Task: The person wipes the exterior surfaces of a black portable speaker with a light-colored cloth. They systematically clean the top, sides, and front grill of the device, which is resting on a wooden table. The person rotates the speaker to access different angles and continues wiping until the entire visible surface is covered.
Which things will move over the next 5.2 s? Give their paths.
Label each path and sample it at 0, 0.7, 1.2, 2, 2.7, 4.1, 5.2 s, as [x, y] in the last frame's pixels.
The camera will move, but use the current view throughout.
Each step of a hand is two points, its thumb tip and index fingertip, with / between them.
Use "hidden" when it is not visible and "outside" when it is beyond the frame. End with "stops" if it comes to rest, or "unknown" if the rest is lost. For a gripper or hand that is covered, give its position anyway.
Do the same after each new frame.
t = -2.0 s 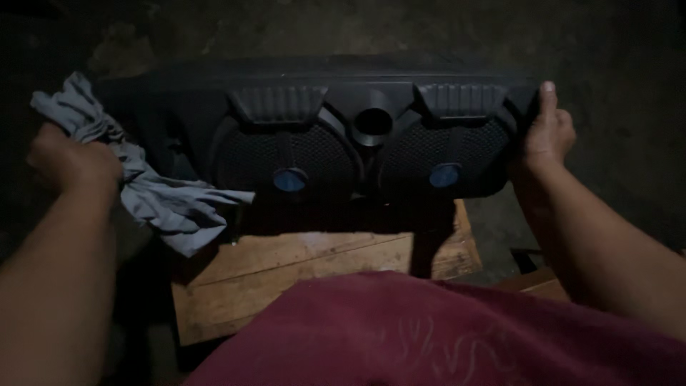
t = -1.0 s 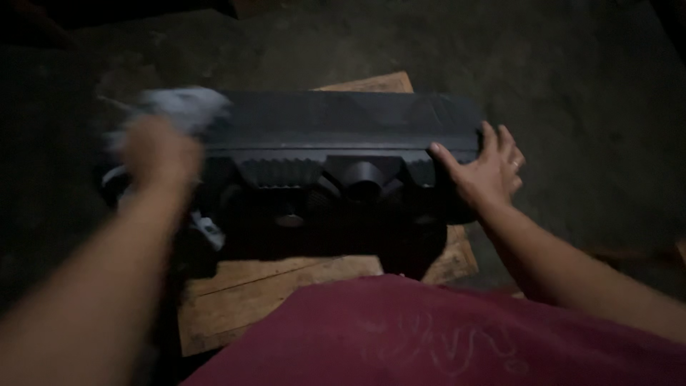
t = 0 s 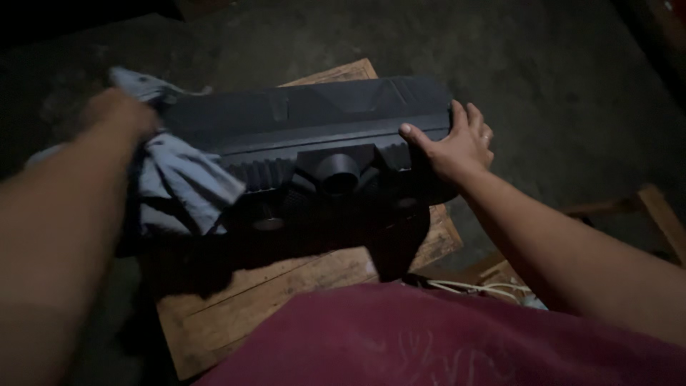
black portable speaker: [273, 166] [264, 162] [260, 162] [291, 125] [257, 152] [248, 172] [258, 170]
light blue-gray cloth: [161, 161] [254, 161] [299, 137] [417, 132] [384, 118] [83, 226] [102, 216]
left hand: [149, 115]/[128, 113] [279, 122]/[277, 108] [335, 109]/[328, 98] [466, 107]/[454, 98] [451, 121]/[451, 102] [30, 220]/[32, 218] [99, 253]/[111, 252]
right hand: [403, 132]/[457, 101] [412, 135]/[466, 103] [413, 140]/[471, 105] [432, 138]/[497, 115] [438, 151]/[474, 116] [420, 114]/[465, 104] [433, 110]/[469, 103]

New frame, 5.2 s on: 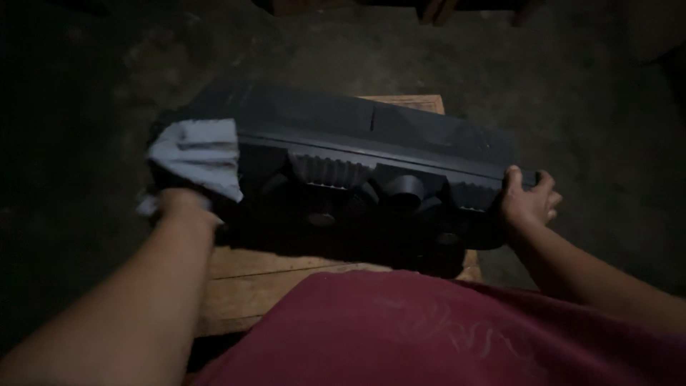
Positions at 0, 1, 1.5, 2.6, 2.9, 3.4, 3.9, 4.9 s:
black portable speaker: [332, 172] [337, 186] [349, 193] [339, 203] [330, 204] [336, 222] [335, 236] [347, 234]
light blue-gray cloth: [193, 166] [289, 162] [251, 139] [278, 199] [331, 185] [272, 179] [331, 175] [299, 162]
left hand: [182, 196]/[186, 199] [292, 187]/[274, 154] [258, 141]/[241, 133] [281, 205]/[280, 181] [335, 190]/[343, 168] [256, 185]/[255, 163] [355, 171]/[344, 164] [302, 159]/[287, 132]
right hand: [511, 171]/[542, 175] [329, 210]/[329, 139] [334, 216]/[333, 143] [340, 263]/[361, 183] [337, 251]/[356, 202] [360, 206]/[392, 159] [361, 222]/[395, 175] [376, 204]/[399, 172]

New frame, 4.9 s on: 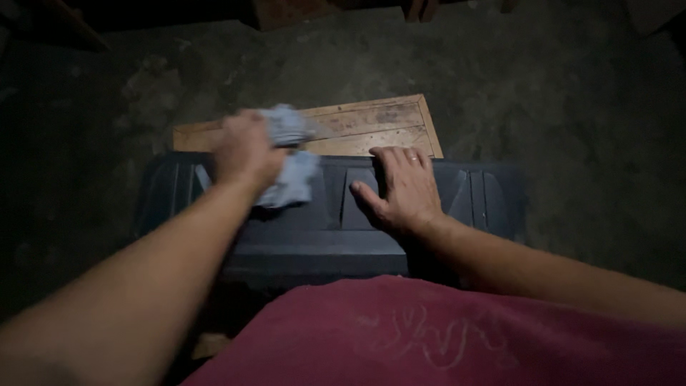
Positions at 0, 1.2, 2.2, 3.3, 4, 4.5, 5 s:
black portable speaker: [332, 220] [321, 196] [328, 171] [315, 176] [322, 174] [316, 173] [314, 172]
light blue-gray cloth: [279, 155] [343, 138] [299, 129] [574, 151] [476, 158] [466, 179] [469, 180]
left hand: [280, 152]/[262, 128] [363, 154]/[368, 139] [311, 142]/[314, 126] [467, 160]/[447, 121] [444, 223]/[432, 160] [429, 213]/[418, 154] [455, 239]/[467, 183]
right hand: [356, 186]/[377, 151] [473, 163]/[509, 141] [501, 171]/[501, 195] [590, 139]/[582, 134] [472, 173]/[461, 171] [467, 199]/[461, 205] [462, 201]/[454, 185]

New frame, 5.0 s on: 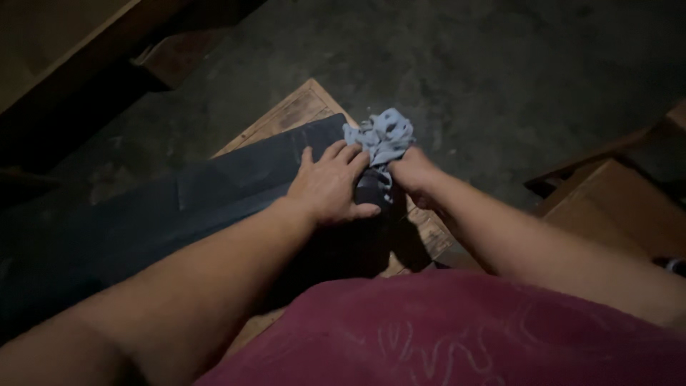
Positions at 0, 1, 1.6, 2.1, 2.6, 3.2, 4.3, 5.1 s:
black portable speaker: [198, 231] [210, 225] [201, 225] [208, 221] [209, 216] [208, 218] [210, 231] [169, 256]
light blue-gray cloth: [383, 139] [395, 173] [385, 116] [387, 103] [377, 123] [374, 129] [403, 155] [283, 173]
left hand: [376, 214]/[367, 151] [379, 211]/[364, 148] [383, 203]/[355, 132] [379, 204]/[352, 140] [380, 203]/[352, 140] [381, 202]/[351, 143] [361, 210]/[329, 139] [257, 155]/[231, 131]
right hand: [385, 164]/[373, 151] [383, 177]/[380, 184] [376, 129]/[372, 126] [365, 127]/[374, 122] [367, 137]/[369, 142] [385, 147]/[375, 139] [416, 192]/[415, 174] [335, 111]/[336, 89]

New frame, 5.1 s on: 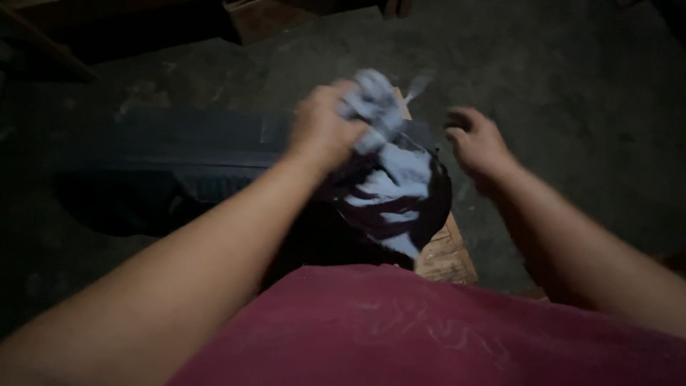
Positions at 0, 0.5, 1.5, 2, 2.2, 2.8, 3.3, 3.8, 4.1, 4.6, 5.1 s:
black portable speaker: [252, 177] [252, 172] [268, 180] [265, 177] [257, 178] [276, 175] [267, 170] [277, 169] [274, 174] [269, 184] [273, 187]
light blue-gray cloth: [381, 150] [271, 166] [246, 152] [230, 142] [324, 147] [161, 140] [335, 118] [172, 139] [217, 146] [267, 157] [217, 158]
left hand: [370, 125]/[355, 97] [235, 170]/[230, 148] [252, 156]/[231, 144] [250, 153]/[226, 148] [354, 158]/[334, 147] [170, 134]/[148, 142] [361, 131]/[349, 125] [161, 133]/[139, 148] [238, 146]/[214, 159] [276, 162]/[264, 148] [235, 165]/[213, 160]
right hand: [444, 120]/[446, 103] [394, 154]/[411, 134] [343, 196]/[365, 140] [344, 198]/[364, 141] [348, 200]/[364, 144] [364, 191]/[371, 132] [364, 192]/[371, 132] [364, 192]/[372, 132] [363, 194]/[371, 132] [338, 203]/[340, 136] [326, 207]/[338, 145]

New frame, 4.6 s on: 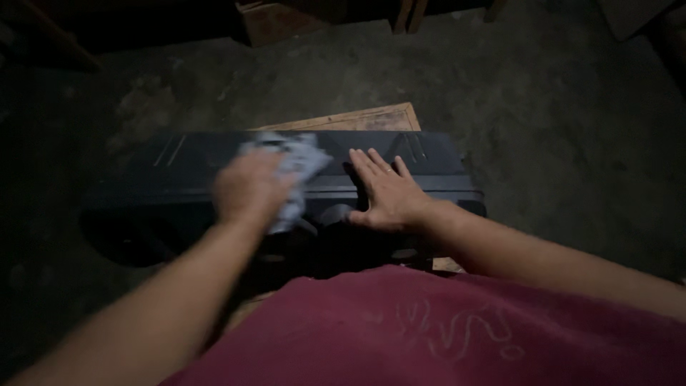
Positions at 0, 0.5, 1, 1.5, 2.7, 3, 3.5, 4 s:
light blue-gray cloth: [281, 169] [230, 167] [260, 185] [204, 167] [389, 141] [382, 137] [386, 137] [403, 155]
left hand: [291, 175]/[278, 160] [248, 175]/[224, 169] [257, 198]/[244, 179] [219, 166]/[195, 170] [401, 153]/[401, 146] [392, 147]/[396, 139] [397, 151]/[410, 145] [420, 171]/[428, 167]
right hand: [351, 220]/[355, 153] [339, 224]/[352, 161] [339, 208]/[353, 160] [339, 211]/[352, 164] [411, 218]/[446, 160] stops

